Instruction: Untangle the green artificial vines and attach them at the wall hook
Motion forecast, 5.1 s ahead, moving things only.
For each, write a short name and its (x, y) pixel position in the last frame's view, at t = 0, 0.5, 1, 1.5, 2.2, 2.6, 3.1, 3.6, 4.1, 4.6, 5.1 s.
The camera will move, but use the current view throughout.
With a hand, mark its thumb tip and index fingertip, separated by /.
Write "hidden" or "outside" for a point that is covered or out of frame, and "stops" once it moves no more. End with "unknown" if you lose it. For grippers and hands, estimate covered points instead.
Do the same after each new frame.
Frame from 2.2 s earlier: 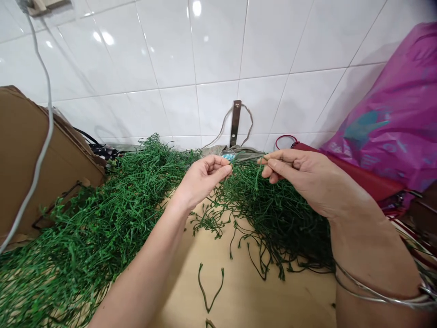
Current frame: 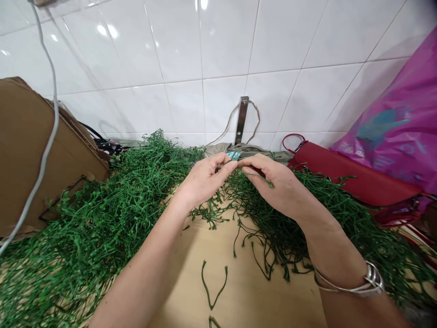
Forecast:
green artificial vine bunch: (216, 200) (217, 200) (217, 207) (217, 206) (207, 211) (203, 239) (220, 264) (225, 268) (222, 272) (221, 286) (216, 284)
left hand: (237, 163)/(224, 175) (241, 162)/(224, 176) (233, 152)/(222, 170) (241, 157)/(224, 176) (217, 155)/(208, 173) (217, 199)/(230, 185) (233, 253)/(237, 222) (235, 241)/(233, 236) (233, 245)/(232, 243) (243, 256)/(229, 260) (235, 256)/(230, 263)
right hand: (245, 171)/(237, 173) (247, 170)/(241, 176) (308, 169)/(306, 173) (234, 167)/(243, 185) (233, 251)/(240, 276) (288, 226)/(276, 209) (238, 242)/(237, 248) (243, 244)/(240, 248) (239, 244)/(234, 233) (246, 252)/(237, 247) (245, 247)/(237, 246)

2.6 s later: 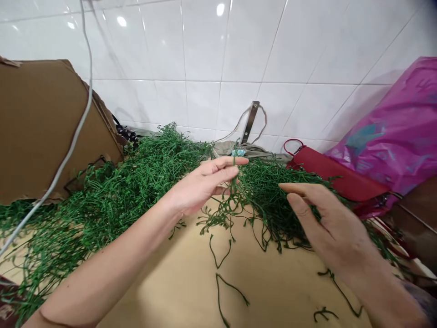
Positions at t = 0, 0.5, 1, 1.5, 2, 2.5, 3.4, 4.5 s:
green artificial vine bunch: (225, 202) (228, 234) (232, 238) (230, 240) (229, 249) (225, 248) (224, 246) (222, 250)
left hand: (240, 172)/(249, 164) (240, 226)/(243, 204) (241, 218)/(239, 215) (240, 220)/(238, 220) (249, 228)/(236, 232) (241, 228)/(237, 233) (241, 218)/(236, 225) (246, 218)/(236, 225)
right hand: (291, 196)/(281, 188) (244, 217)/(243, 224) (248, 220)/(245, 224) (246, 219)/(241, 213) (251, 226)/(243, 222) (250, 223)/(243, 222) (251, 220)/(243, 218) (265, 217)/(256, 203)

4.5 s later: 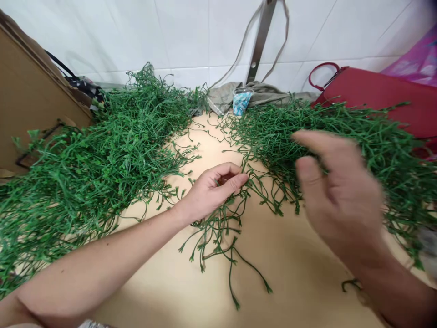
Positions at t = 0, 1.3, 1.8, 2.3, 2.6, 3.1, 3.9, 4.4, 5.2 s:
green artificial vine bunch: (220, 220) (203, 245) (187, 218) (211, 231) (212, 236) (215, 239) (209, 228) (212, 228) (213, 225)
left hand: (253, 176)/(239, 187) (240, 212)/(222, 225) (224, 166)/(210, 188) (251, 177)/(241, 181) (255, 184)/(244, 179) (255, 189)/(247, 193) (247, 164)/(221, 174) (248, 169)/(234, 177) (247, 172)/(242, 176)
right hand: (285, 171)/(268, 154) (257, 228)/(266, 256) (286, 172)/(285, 196) unknown

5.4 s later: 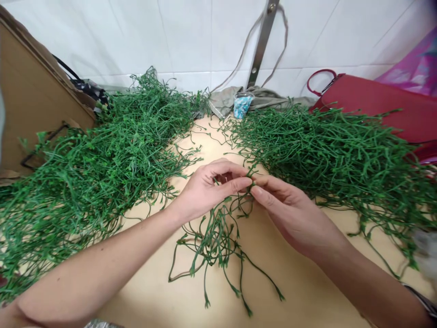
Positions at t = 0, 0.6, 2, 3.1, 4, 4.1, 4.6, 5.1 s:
green artificial vine bunch: (218, 230) (219, 233) (211, 223) (215, 233) (220, 203) (259, 217) (232, 229) (225, 227)
left hand: (253, 183)/(249, 182) (255, 186)/(248, 184) (244, 161)/(235, 168) (252, 181)/(242, 190) (226, 153)/(221, 163) (231, 154)/(226, 167) (238, 160)/(228, 174) (237, 162)/(229, 177)
right hand: (250, 188)/(243, 189) (260, 187)/(254, 184) (270, 184)/(262, 162) (260, 179)/(260, 186) (325, 157)/(318, 160) (312, 161)/(302, 162) (294, 161)/(288, 151) (258, 160)/(257, 139)

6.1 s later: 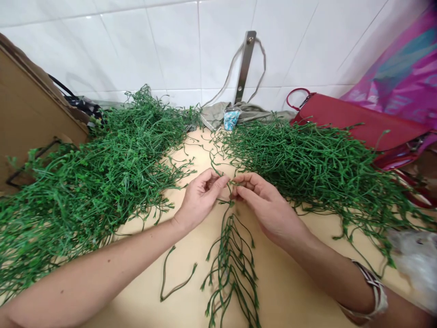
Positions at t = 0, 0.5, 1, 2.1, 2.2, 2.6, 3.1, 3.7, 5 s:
green artificial vine bunch: (229, 251) (215, 243) (220, 246) (221, 204) (221, 204) (221, 207) (221, 207) (222, 202) (217, 198)
left hand: (232, 177)/(221, 187) (216, 165)/(209, 174) (216, 165)/(226, 172) (233, 182)/(226, 182) (231, 181)/(225, 181) (235, 185)/(227, 183) (232, 193)/(230, 182) (224, 195)/(231, 183) (227, 178)/(226, 183)
right hand: (233, 188)/(232, 184) (216, 222)/(224, 239) unknown

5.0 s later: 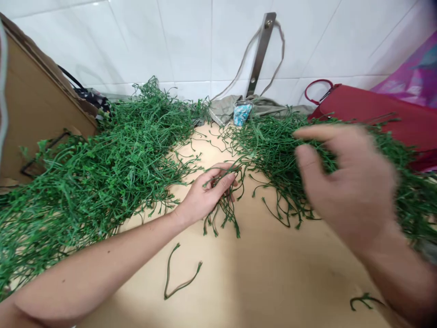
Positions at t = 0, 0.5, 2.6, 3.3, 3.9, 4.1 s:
green artificial vine bunch: (225, 196) (225, 193) (222, 194) (230, 195) (238, 196) (235, 194)
left hand: (237, 175)/(236, 181) (236, 182)/(238, 180) (235, 173)/(233, 178) (239, 188)/(243, 177) (249, 189)/(257, 198) (242, 191)/(250, 197)
right hand: (296, 159)/(284, 151) (247, 178)/(245, 179) (297, 158)/(292, 161) (250, 175)/(252, 192) (267, 178)/(275, 191) (277, 174)/(288, 185)

